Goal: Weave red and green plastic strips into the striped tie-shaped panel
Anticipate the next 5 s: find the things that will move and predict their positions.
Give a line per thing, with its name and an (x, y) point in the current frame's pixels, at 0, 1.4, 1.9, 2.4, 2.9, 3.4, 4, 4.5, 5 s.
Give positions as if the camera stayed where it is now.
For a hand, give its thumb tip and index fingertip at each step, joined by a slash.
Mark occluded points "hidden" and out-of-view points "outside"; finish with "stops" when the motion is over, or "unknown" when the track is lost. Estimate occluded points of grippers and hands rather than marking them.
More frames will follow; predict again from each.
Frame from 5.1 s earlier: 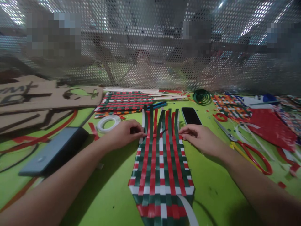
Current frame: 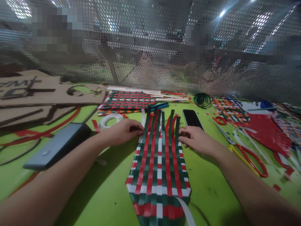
right hand: (180, 139)/(181, 141) (177, 140)/(168, 134) (180, 142)/(165, 132) (178, 142)/(166, 137) (172, 143)/(167, 142) (169, 137)/(166, 139) (165, 140)/(166, 140) stops

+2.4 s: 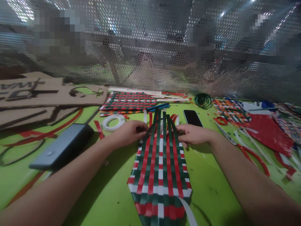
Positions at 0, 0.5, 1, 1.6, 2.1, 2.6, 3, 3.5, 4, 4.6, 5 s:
left hand: (147, 133)/(147, 133) (148, 133)/(146, 134) (147, 134)/(146, 134) (145, 134)/(143, 135) (145, 134)/(142, 135) (145, 136)/(141, 135) (145, 136)/(139, 136) (143, 134)/(140, 135) (144, 137)/(138, 135) (144, 138)/(130, 139) (143, 139)/(130, 139)
right hand: (179, 143)/(167, 138) (173, 143)/(168, 143) (170, 138)/(167, 139) (166, 140)/(167, 140) (167, 140)/(169, 139) (168, 140)/(169, 139) (168, 139)/(169, 138) (169, 140)/(169, 139) (170, 140)/(169, 139) (174, 144)/(172, 139) (174, 142)/(171, 139)

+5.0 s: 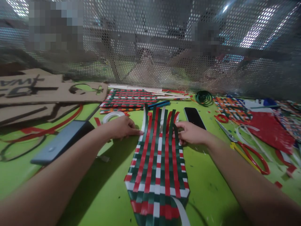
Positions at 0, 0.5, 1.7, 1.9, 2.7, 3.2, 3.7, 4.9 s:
left hand: (143, 135)/(130, 136) (142, 135)/(130, 136) (143, 135)/(131, 136) (143, 135)/(130, 136) (144, 134)/(137, 134) (144, 134)/(139, 133) (143, 136)/(138, 135) (143, 137)/(142, 137)
right hand: (174, 139)/(172, 136) (176, 139)/(172, 136) (174, 140)/(172, 140) (174, 142)/(172, 140) (177, 138)/(176, 138) (177, 140)/(177, 140) (178, 141)/(177, 143) (179, 142)/(177, 145)

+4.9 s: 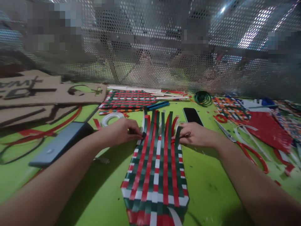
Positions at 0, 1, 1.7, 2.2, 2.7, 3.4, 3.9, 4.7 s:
left hand: (143, 138)/(141, 138) (141, 138)/(140, 138) (141, 138)/(140, 138) (141, 137)/(141, 138) (140, 135)/(152, 134) (152, 138)/(156, 137) (152, 138)/(156, 138) (153, 140)/(154, 140)
right hand: (178, 143)/(177, 146) (180, 139)/(176, 142) (180, 139)/(177, 140) (176, 140)/(174, 142) (174, 138)/(170, 140) (172, 138)/(166, 137) (174, 137)/(168, 137) (174, 137)/(168, 138)

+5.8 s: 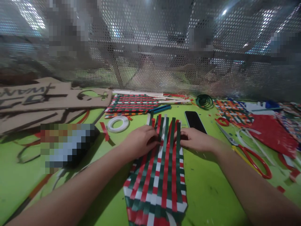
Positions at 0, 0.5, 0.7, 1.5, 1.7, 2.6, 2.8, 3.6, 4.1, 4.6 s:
red, green and white woven tie-shaped panel: (158, 171) (158, 172) (158, 173) (158, 173) (158, 173) (157, 172) (158, 172) (159, 173) (158, 171) (164, 168)
left hand: (158, 142)/(157, 139) (163, 147)/(163, 146) (160, 147)/(161, 149) (161, 152)/(166, 151) (161, 151)/(164, 153) (161, 148)/(167, 147) (159, 141)/(160, 143) (156, 163)/(152, 144) (157, 164)/(158, 141) (164, 163)/(160, 142)
right hand: (177, 145)/(169, 143) (176, 145)/(169, 142) (176, 145)/(170, 144) (175, 143)/(168, 142) (176, 144)/(168, 142) (177, 148)/(173, 146) (177, 148)/(174, 146) (180, 142)/(178, 145) (181, 145)/(180, 143) (185, 142)/(179, 141)

